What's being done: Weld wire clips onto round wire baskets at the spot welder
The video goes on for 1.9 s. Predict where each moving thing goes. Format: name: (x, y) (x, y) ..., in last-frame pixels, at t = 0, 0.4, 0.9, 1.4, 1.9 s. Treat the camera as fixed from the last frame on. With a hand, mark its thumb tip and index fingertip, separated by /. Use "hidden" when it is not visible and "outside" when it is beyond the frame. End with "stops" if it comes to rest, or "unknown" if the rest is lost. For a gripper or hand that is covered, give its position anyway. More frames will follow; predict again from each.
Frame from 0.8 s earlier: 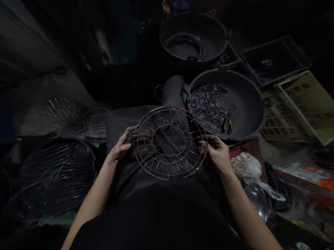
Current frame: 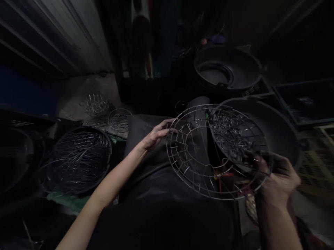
round wire basket with grid bottom: (218, 151) (193, 113) (179, 71) (180, 59) (177, 67)
left hand: (169, 130)/(177, 120) (131, 91)/(148, 96) (117, 68)/(140, 79) (114, 48)/(134, 60) (120, 51)/(133, 58)
right hand: (252, 156)/(262, 158) (223, 101)/(231, 98) (207, 43)/(218, 41) (203, 37)/(213, 41) (201, 51)/(212, 53)

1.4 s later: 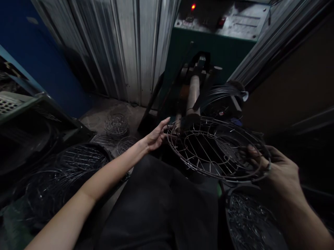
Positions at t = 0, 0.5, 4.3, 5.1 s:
round wire basket with grid bottom: (218, 149) (214, 152) (204, 187) (157, 162)
left hand: (169, 118)/(177, 125) (172, 122)/(177, 125) (164, 142)/(165, 138) (129, 135)/(132, 130)
right hand: (244, 148)/(249, 148) (239, 153)/(246, 153) (239, 194)/(266, 190) (192, 162)/(188, 156)

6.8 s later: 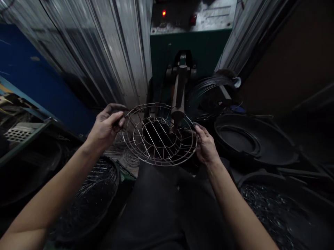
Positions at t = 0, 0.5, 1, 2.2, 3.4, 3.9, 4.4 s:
round wire basket with grid bottom: (159, 135) (156, 140) (155, 142) (157, 140) hidden hidden outside
left hand: (126, 114)/(125, 109) (122, 127)/(118, 121) (121, 129)/(116, 123) (124, 124)/(118, 121) unknown
right hand: (196, 126)/(195, 124) (190, 129)/(189, 127) (184, 128)/(185, 129) (191, 130)/(191, 130) unknown

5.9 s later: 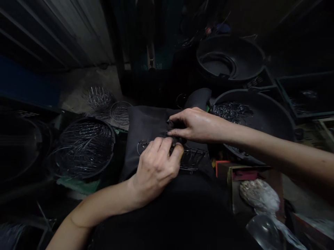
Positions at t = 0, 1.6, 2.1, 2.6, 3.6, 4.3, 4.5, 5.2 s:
round wire basket with grid bottom: (180, 157) (111, 101) (95, 99) stops
round wire basket frame with open center: hidden hidden hidden (160, 122) (164, 110) (165, 111) (165, 112) (164, 109)
left hand: (174, 151)/(177, 146) (82, 80)/(79, 80) (101, 96)/(98, 93) (146, 111)/(145, 100) (148, 104)/(149, 101) (151, 104)/(151, 102) (148, 106)/(146, 102) (147, 105)/(145, 101)

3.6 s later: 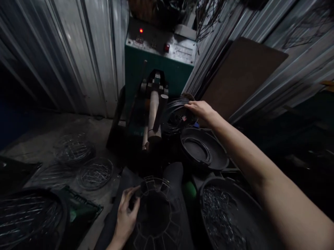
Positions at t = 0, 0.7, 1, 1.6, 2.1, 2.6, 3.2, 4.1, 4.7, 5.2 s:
round wire basket frame with open center: (157, 214) (157, 211) (156, 211) (156, 204) (156, 212) (157, 224) (157, 217) hidden hidden (162, 240)
large wire ring: hidden hidden hidden hidden hidden hidden hidden hidden (272, 153) (166, 246)
right hand: (190, 108)/(185, 109) (191, 108)/(189, 107) (193, 114)/(193, 110) unknown

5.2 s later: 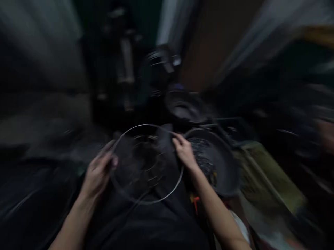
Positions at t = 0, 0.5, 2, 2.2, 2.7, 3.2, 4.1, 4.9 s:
large wire ring: (147, 164) (142, 160) (141, 164) (141, 162) (141, 163) (140, 163) (144, 159) (142, 160)
left hand: (111, 152)/(113, 144) (115, 157)/(118, 149) (119, 142)/(120, 143) (119, 134)/(127, 141) (129, 136)/(130, 139) (130, 136)/(131, 141) (129, 142)/(133, 142) (130, 138)/(127, 147)
right hand: (174, 139)/(169, 135) (159, 144)/(158, 141) (160, 149)/(159, 147) (161, 148)/(160, 147) (160, 146)/(158, 145) (159, 146)/(156, 145) (164, 151)/(160, 150) (163, 153)/(159, 150)

